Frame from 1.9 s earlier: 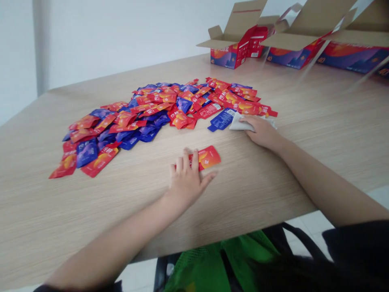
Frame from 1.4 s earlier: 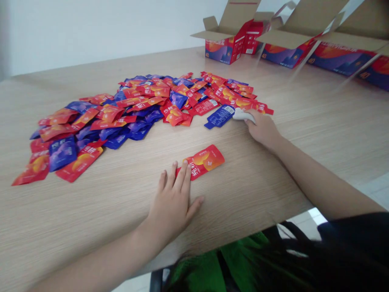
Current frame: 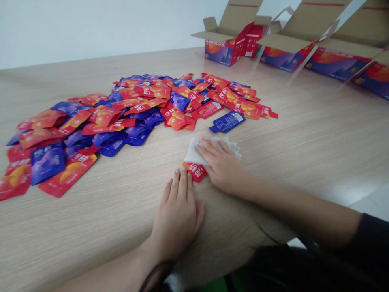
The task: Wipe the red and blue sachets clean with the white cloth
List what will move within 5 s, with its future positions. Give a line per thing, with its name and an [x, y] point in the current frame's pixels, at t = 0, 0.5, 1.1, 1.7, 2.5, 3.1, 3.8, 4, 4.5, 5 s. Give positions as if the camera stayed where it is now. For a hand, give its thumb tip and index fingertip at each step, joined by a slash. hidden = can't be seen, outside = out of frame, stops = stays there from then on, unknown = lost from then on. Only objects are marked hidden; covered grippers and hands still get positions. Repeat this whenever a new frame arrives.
white cloth: [210, 151] [204, 164] [214, 151] [213, 151] [204, 162] [206, 161] [218, 138] [217, 126] [214, 141] [212, 139]
red sachet: [198, 170] [198, 170] [199, 170] [198, 170] hidden hidden [192, 160] [195, 160] [199, 169] [198, 168]
left hand: [199, 201]/[190, 177] [198, 200]/[191, 178] [199, 201]/[192, 177] [199, 200]/[193, 176] [199, 200]/[190, 178] [198, 198]/[188, 177] [184, 168]/[181, 154] [176, 167]/[183, 162] [206, 203]/[186, 162] [199, 202]/[192, 179]
right hand: [205, 168]/[194, 151] [201, 175]/[190, 156] [206, 168]/[197, 149] [205, 167]/[197, 149] [203, 173]/[189, 157] [208, 170]/[193, 158] [225, 138]/[215, 129] [226, 140]/[215, 126] [217, 153]/[206, 140] [218, 146]/[209, 136]

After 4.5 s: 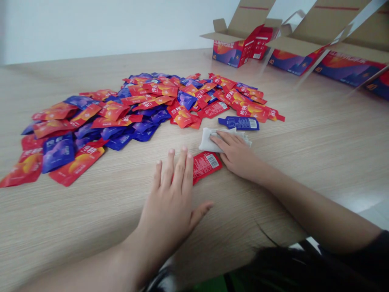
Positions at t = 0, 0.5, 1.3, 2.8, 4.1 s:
white cloth: [219, 140] [217, 138] [204, 157] [206, 157] [244, 112]
red sachet: [204, 165] [202, 165] [202, 174] [205, 159] [223, 107]
left hand: [210, 200]/[191, 158] [202, 199]/[196, 176] [202, 199]/[198, 181] [200, 200]/[199, 178] [219, 117]/[220, 106]
right hand: [222, 151]/[211, 138] [223, 145]/[214, 134] [206, 169]/[192, 155] [210, 166]/[195, 154] [242, 118]/[234, 109]

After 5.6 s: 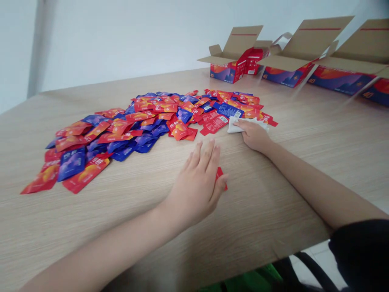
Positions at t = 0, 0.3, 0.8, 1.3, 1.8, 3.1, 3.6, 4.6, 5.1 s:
white cloth: [242, 125] [242, 125] [242, 125] [236, 118] [194, 168] [192, 170] [192, 170] [197, 169] [191, 172]
red sachet: [220, 177] [192, 180] [209, 179] [204, 178] [190, 187] [191, 187] [192, 186] [191, 188] [192, 192]
left hand: [226, 178]/[218, 152] [237, 196]/[232, 169] [206, 203]/[206, 175] [197, 206]/[191, 181] [195, 219]/[188, 194] [192, 219]/[188, 192] [193, 218]/[188, 191] [187, 220]/[188, 190] [185, 218]/[189, 191]
right hand: [243, 132]/[234, 124] [243, 133]/[234, 124] [243, 132]/[234, 123] [241, 130]/[236, 114] [193, 182]/[185, 165] [194, 182]/[184, 166] [193, 182]/[184, 166] [198, 185]/[191, 167] [192, 188]/[184, 168]

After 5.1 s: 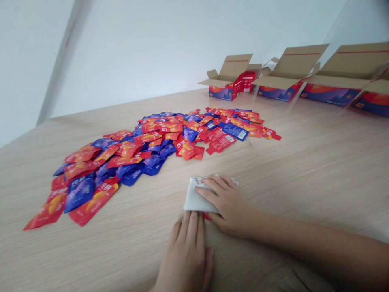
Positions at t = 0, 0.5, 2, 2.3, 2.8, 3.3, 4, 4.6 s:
white cloth: [205, 194] [208, 187] [217, 168] [222, 163] [225, 162] [235, 164] stops
red sachet: [207, 215] [207, 207] [209, 198] [202, 196] [211, 194] stops
left hand: [203, 247]/[204, 215] [206, 248]/[203, 214] [203, 214]/[198, 196] [194, 210]/[200, 205] [203, 229]/[206, 204] [205, 230]/[205, 202] [201, 228]/[198, 203] [199, 224]/[196, 203]
right hand: [207, 211]/[197, 190] [210, 202]/[201, 183] [222, 176]/[216, 165] [226, 174]/[221, 160] [227, 173]/[223, 159] [222, 192]/[222, 196] [220, 189]/[209, 184] [219, 190]/[209, 185]

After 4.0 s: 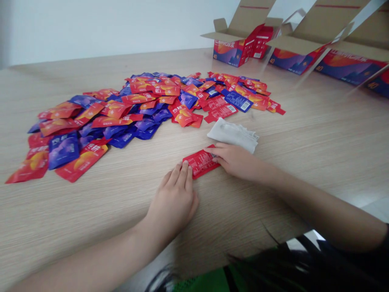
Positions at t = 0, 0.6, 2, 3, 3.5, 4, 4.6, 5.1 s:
white cloth: [233, 135] [233, 135] [203, 164] [204, 159] [209, 153] [208, 152] [206, 159] [221, 139]
red sachet: [202, 162] [202, 162] [209, 147] [200, 161] [195, 169] [196, 165] [194, 174] [207, 159]
left hand: [193, 190]/[191, 169] [192, 186]/[189, 168] [194, 191]/[194, 178] [197, 196]/[195, 179] [194, 195]/[193, 175] [195, 196]/[186, 175] [195, 196]/[186, 176] [198, 194]/[202, 172]
right hand: [215, 157]/[203, 153] [213, 158]/[203, 153] [201, 170]/[193, 150] [201, 167]/[191, 152] [203, 166]/[197, 148] [204, 165]/[194, 151] [203, 170]/[191, 155] [215, 150]/[207, 139]

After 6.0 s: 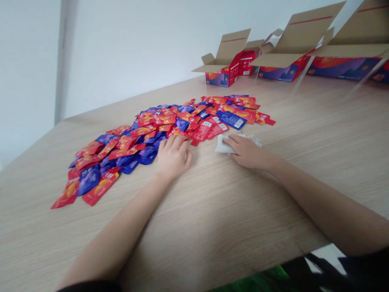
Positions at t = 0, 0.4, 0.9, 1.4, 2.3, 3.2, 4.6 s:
white cloth: [232, 144] [232, 144] [232, 144] [232, 144] [233, 142] [203, 153] [203, 166]
blue sachet with purple print: hidden hidden hidden [140, 151] [229, 176] [200, 180] [192, 186]
left hand: [188, 150]/[188, 143] [156, 155]/[152, 149] [147, 156]/[147, 150] [137, 149]/[137, 151] [210, 192]/[221, 177] [205, 224]/[197, 195] [195, 222]/[194, 201]
right hand: [229, 153]/[223, 141] [230, 153]/[225, 141] [230, 154]/[225, 141] [230, 154]/[225, 141] [230, 153]/[225, 139] [211, 165]/[200, 147] [198, 184]/[193, 165]

